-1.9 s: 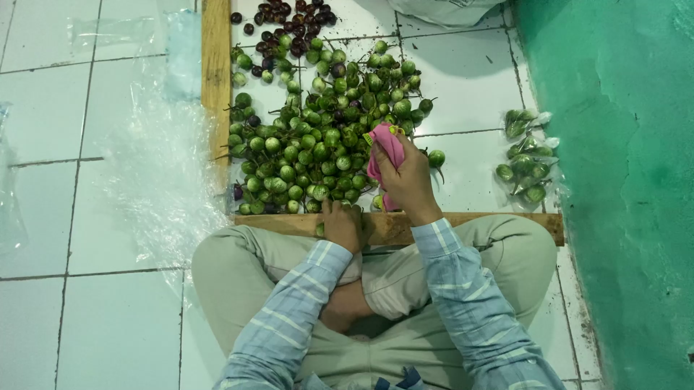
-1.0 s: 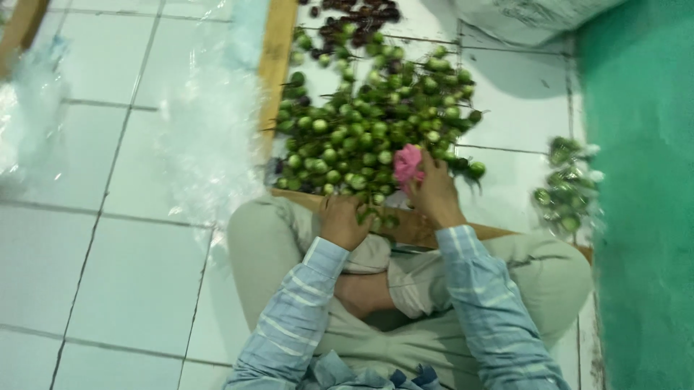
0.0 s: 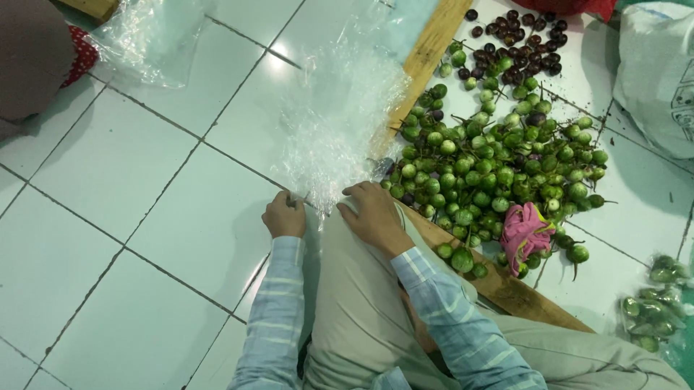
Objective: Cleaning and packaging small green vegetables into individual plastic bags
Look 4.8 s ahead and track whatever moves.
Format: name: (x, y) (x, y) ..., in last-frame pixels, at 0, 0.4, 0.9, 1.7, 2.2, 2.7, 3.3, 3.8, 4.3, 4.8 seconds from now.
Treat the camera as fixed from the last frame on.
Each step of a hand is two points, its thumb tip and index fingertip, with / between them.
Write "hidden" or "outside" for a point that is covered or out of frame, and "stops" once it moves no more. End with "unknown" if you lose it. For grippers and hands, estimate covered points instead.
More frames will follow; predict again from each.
small clear plastic bag: (309, 193) (318, 175) (498, 185) (541, 199) (540, 196) (559, 205) (567, 216) (577, 217) (577, 236) (551, 218)
small round green eggplant: (479, 270) (479, 270) (479, 270) (479, 270) (516, 263) (577, 253) (566, 244) (582, 240) (568, 236) (545, 222)
left hand: (300, 202)/(292, 196) (298, 177)/(300, 171) (453, 183)/(464, 177) (515, 195)/(519, 197) (517, 190)/(521, 195) (545, 215)/(553, 204) (563, 233)/(567, 230) (552, 244)/(560, 233) (565, 225)/(573, 217) (541, 212)/(542, 194)
right hand: (341, 205)/(345, 193) (357, 200)/(358, 191) (535, 182)/(532, 168) (511, 250)/(515, 243) (467, 270)/(485, 254) (576, 260)/(578, 235) (561, 245)/(573, 233) (574, 241)/(591, 235) (596, 243)/(606, 235) (558, 239)/(556, 240)

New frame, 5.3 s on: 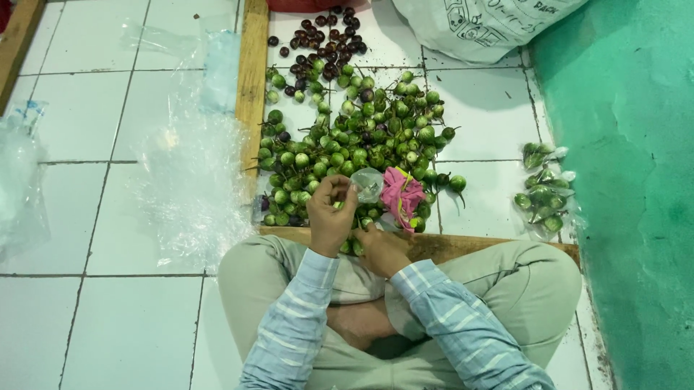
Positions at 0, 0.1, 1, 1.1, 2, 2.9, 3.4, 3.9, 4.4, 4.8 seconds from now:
small clear plastic bag: (367, 185) (366, 187) (391, 192) (388, 192) (388, 204) (384, 207) (375, 202) (365, 205) (370, 208) (363, 209)
larger round green eggplant: (359, 246) (361, 244) (402, 206) (396, 206) (389, 197) (386, 212) (375, 206) (364, 213) (369, 215) hidden
small round green eggplant: (345, 247) (345, 247) (345, 247) (345, 247) (345, 247) (345, 247) (345, 247) (346, 250) (383, 205) hidden
left hand: (353, 184)/(352, 182) (351, 183)/(352, 184) (373, 192)/(379, 194) (375, 191)/(381, 195) (378, 189)/(384, 188) (366, 185)/(373, 182) (360, 185)/(366, 187) (352, 184)/(357, 187) (364, 191)/(368, 192) (361, 195)/(367, 195)
right hand: (360, 260)/(355, 236) (356, 262)/(354, 234) (400, 211)/(395, 200) (395, 208)/(391, 197) (394, 197)/(396, 191) (397, 198)/(402, 192) (358, 236)/(363, 240) (346, 254)/(341, 239) (383, 214)/(376, 191) (367, 217)/(363, 209)

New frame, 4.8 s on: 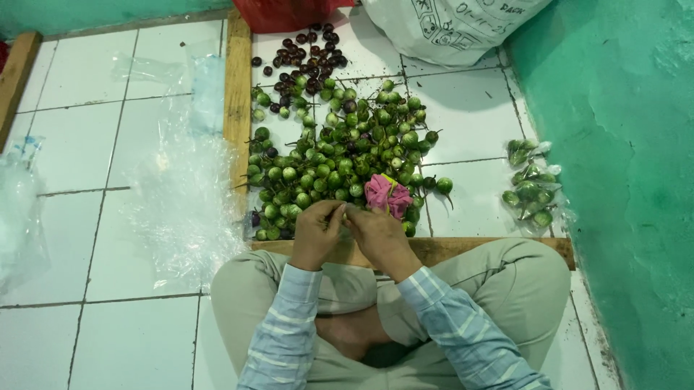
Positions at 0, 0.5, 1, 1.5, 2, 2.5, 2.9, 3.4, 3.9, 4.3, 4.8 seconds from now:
small clear plastic bag: (345, 217) (340, 215) (349, 202) (378, 202) (372, 201) (364, 206) (373, 210) (371, 217) (375, 219) (372, 217) (370, 235)
left hand: (342, 203)/(348, 203) (329, 194)/(337, 192) (326, 197)/(335, 186) (352, 215)/(355, 204) (355, 215)/(356, 190) (366, 204)/(353, 217) (369, 207)/(376, 216) (366, 207)/(375, 210) (392, 223)/(393, 234) (371, 215)/(375, 231) (365, 229)/(366, 243)
right hand: (350, 224)/(346, 217) (349, 224)/(349, 228) (355, 199)/(355, 204) (373, 183)/(369, 190) (372, 194)/(369, 197) (372, 197)/(371, 197) (366, 202)/(365, 202) (375, 214)/(366, 209) (383, 201)/(372, 195) (388, 202)/(372, 177) (379, 231)/(376, 248)

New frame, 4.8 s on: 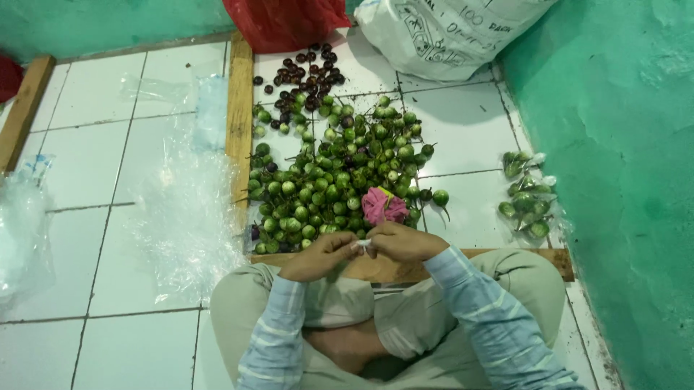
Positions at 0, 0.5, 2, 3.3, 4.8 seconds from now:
small clear plastic bag: (364, 247) (374, 193) (346, 237) (347, 229) (530, 167)
left hand: (359, 242)/(361, 255) (354, 213)/(359, 203) (340, 232)/(344, 226) (341, 220)/(341, 221) (523, 190)/(515, 170)
right hand: (373, 243)/(371, 260) (367, 227)/(355, 221) (351, 243)/(341, 228) (347, 244)/(340, 216) (525, 174)/(543, 170)

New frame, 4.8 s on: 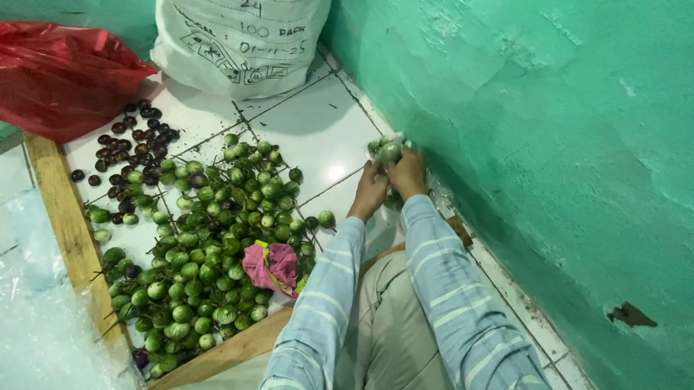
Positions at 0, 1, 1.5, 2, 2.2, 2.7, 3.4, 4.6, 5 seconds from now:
pink cloth with yellow trim: (272, 266) (271, 262) (251, 286) (246, 281) (238, 286) (189, 323) (216, 319) (210, 294) (201, 305)
round green eggplant with stem: hidden hidden hidden hidden hidden (204, 311) (224, 306) (212, 295) (210, 295)
left hand: (390, 182)/(380, 160) (273, 277)/(266, 265) (247, 320)/(231, 300) (220, 329)/(206, 313) (230, 321)/(210, 314) (218, 314)/(198, 302) (232, 313)/(223, 300) (218, 298)/(210, 283) (204, 295)/(205, 297)
right hand: (390, 161)/(405, 148) (291, 259)/(290, 234) (236, 297)/(242, 291) (228, 283)/(236, 286) (216, 288)/(227, 291) (161, 345)/(165, 315) (188, 315)/(202, 316) (190, 306)/(191, 283) (175, 308)/(178, 304)

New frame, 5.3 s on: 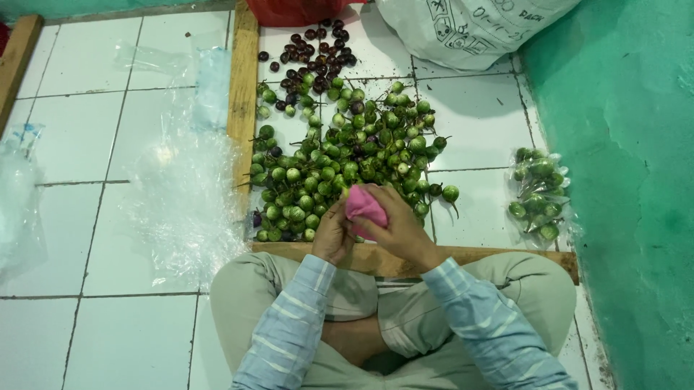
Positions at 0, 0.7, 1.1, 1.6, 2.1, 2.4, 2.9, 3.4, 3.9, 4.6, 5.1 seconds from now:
pink cloth with yellow trim: (365, 209) (371, 205) (389, 192) (355, 213) (387, 192) (370, 210) (357, 212) (415, 177) (446, 167) (450, 169) (431, 180)
round green eggplant with stem: (362, 203) (366, 205) (368, 206) hidden hidden hidden hidden (356, 229) (371, 260) stops
left hand: (350, 201)/(350, 206) (373, 222)/(358, 185) (377, 225)/(375, 198) (351, 206)/(351, 206) (357, 206)/(361, 187) (371, 224)/(361, 197) (349, 207)/(354, 210) (360, 231)/(352, 227) (366, 270)/(360, 264) (357, 247)/(343, 250) (319, 234)/(303, 234)
right hand: (358, 216)/(361, 187) (358, 218)/(369, 183) (382, 193)/(385, 174) (351, 223)/(353, 190) (398, 175)/(377, 177) (358, 209)/(364, 200) (348, 223)/(357, 192) (416, 170)/(411, 169) (456, 153)/(447, 168) (466, 152)/(455, 170) (444, 161)/(428, 171)

